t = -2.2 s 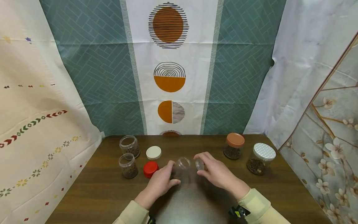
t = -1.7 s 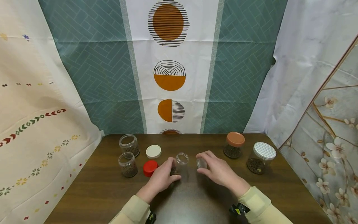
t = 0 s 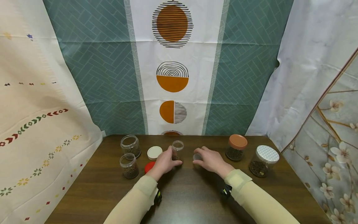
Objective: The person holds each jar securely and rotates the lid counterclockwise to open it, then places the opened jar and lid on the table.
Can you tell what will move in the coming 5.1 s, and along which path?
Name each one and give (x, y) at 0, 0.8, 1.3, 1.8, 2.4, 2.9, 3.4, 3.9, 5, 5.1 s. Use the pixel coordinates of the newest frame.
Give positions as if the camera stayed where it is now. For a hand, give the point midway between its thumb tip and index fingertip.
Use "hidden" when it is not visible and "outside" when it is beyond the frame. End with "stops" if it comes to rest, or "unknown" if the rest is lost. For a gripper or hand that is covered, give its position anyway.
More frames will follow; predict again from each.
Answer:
small clear jar: (177, 151) (178, 147) stops
small translucent lid: (197, 157) (194, 154) (192, 153) (191, 153) (190, 153) (190, 153) (190, 152) (190, 153) (193, 155) (193, 155)
left hand: (177, 158) (177, 153) (177, 151) (177, 150) (177, 150) (176, 150) (176, 150) (176, 150) (172, 147) (172, 147)
right hand: (192, 158) (189, 156) (188, 155) (186, 156) (186, 154) (186, 154) (186, 154) (186, 154) (189, 156) (190, 158)

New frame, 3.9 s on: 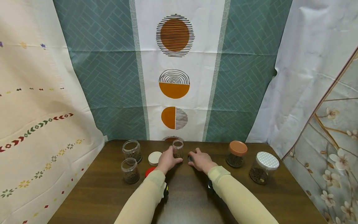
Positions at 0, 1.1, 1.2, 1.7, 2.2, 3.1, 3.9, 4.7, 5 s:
left hand: (177, 156) (173, 152) (173, 153) (171, 157) (170, 163) (176, 173) (182, 177) (187, 175) (188, 175)
right hand: (187, 160) (190, 162) (190, 163) (193, 169) (197, 178) (208, 182) (215, 181) (226, 165) (228, 160)

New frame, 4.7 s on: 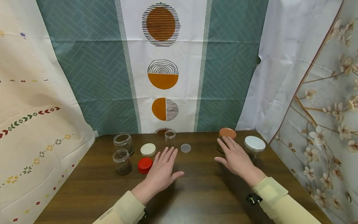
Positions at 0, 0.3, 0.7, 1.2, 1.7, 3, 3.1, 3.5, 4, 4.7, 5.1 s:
wide clear jar with orange lid (jar body): (222, 146) (222, 146) (221, 145) (221, 145) (220, 145) (209, 153) (208, 153) (202, 157) (195, 161) (184, 166) (179, 168)
orange lid: (228, 133) (228, 133) (226, 132) (225, 131) (225, 131) (212, 140) (210, 140) (204, 143) (196, 147) (184, 151) (179, 153)
right hand: (216, 149) (218, 145) (219, 142) (221, 141) (220, 141) (209, 151) (208, 151) (203, 154) (195, 160) (184, 164) (181, 165)

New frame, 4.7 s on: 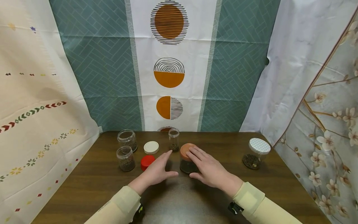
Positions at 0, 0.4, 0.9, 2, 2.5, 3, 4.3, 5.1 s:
wide clear jar with orange lid (jar body): (187, 166) (183, 167) (180, 167) stops
orange lid: (188, 151) (183, 153) (180, 154) (179, 155) (181, 155) (183, 157) (184, 159) (187, 160)
right hand: (187, 164) (185, 164) (182, 166) (180, 167) (182, 166) (184, 165) (180, 155) (182, 156)

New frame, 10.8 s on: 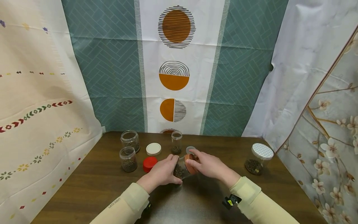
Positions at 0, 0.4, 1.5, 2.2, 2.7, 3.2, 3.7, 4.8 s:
right hand: (186, 156) (186, 158) (186, 162) (186, 164) (185, 162) (185, 156) (186, 159) (186, 163)

